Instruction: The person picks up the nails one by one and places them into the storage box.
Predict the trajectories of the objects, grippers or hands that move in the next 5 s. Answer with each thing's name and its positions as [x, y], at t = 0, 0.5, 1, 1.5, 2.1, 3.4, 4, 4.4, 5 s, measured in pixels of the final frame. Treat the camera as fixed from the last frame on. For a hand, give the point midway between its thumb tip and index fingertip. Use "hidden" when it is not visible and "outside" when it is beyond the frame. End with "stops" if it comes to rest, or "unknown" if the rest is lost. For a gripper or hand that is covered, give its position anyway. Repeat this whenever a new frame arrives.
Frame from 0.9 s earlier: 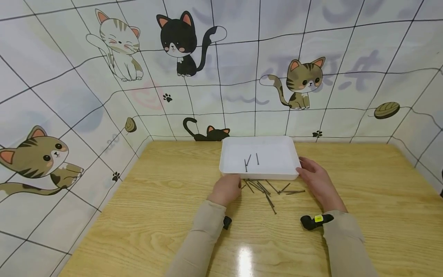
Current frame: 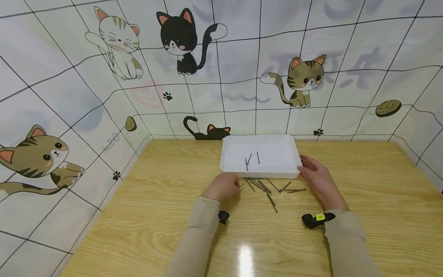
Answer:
dark metal nail: [242, 185] [242, 182] hidden hidden [245, 157] [245, 158] [245, 165] stops
left hand: [240, 190] [243, 186] [254, 185] [252, 163] [245, 146] [247, 150] stops

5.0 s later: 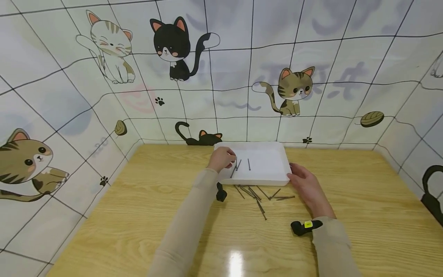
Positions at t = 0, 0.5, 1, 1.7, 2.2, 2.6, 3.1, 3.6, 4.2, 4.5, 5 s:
dark metal nail: [239, 192] [239, 192] [239, 192] [239, 192] [239, 192] [239, 192] [236, 196] [236, 197] [232, 199] [233, 199] hidden
left hand: [238, 158] [235, 159] [230, 163] [241, 180] [241, 189] [241, 191] [239, 196] [238, 193] [233, 197] [234, 194] [235, 192]

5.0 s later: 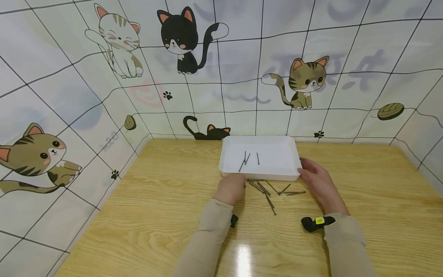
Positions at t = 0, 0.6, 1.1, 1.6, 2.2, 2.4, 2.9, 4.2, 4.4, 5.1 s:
dark metal nail: hidden hidden [249, 182] [249, 179] [251, 176] [253, 173] [253, 161] [261, 169] [261, 170] [265, 169]
left hand: [244, 187] [247, 187] [252, 187] [252, 179] [256, 168] [257, 164] [254, 151] [266, 165] [266, 165] [268, 159]

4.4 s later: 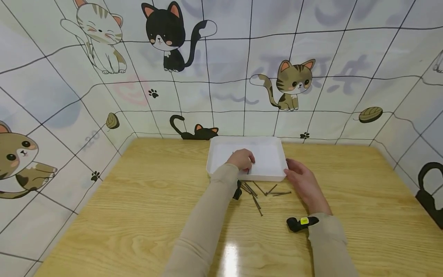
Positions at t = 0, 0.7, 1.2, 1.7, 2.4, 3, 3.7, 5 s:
left hand: [254, 165] [255, 159] [254, 159] [251, 168] [245, 174] [246, 179] [246, 185] [244, 196]

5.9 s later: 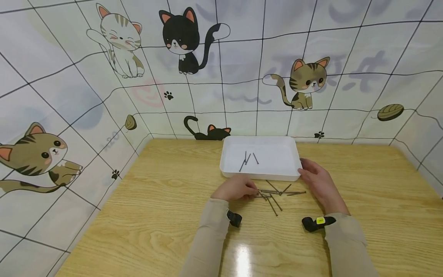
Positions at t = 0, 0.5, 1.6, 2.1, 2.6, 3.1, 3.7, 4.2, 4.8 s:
dark metal nail: [266, 191] [264, 190] [251, 153] [242, 153] [245, 154] [249, 161] [246, 159] [256, 157] [257, 155]
left hand: [260, 194] [259, 188] [252, 160] [249, 160] [252, 163] [254, 162] [250, 159] [257, 153] [260, 151]

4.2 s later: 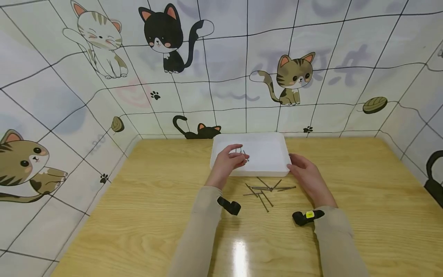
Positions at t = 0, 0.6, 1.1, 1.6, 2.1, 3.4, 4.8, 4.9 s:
dark metal nail: [245, 155] [249, 154] [252, 158] [253, 163] [254, 166] [266, 157] stops
left hand: [246, 151] [250, 148] [252, 149] [254, 156] [256, 158] [256, 153] [252, 172] [251, 172]

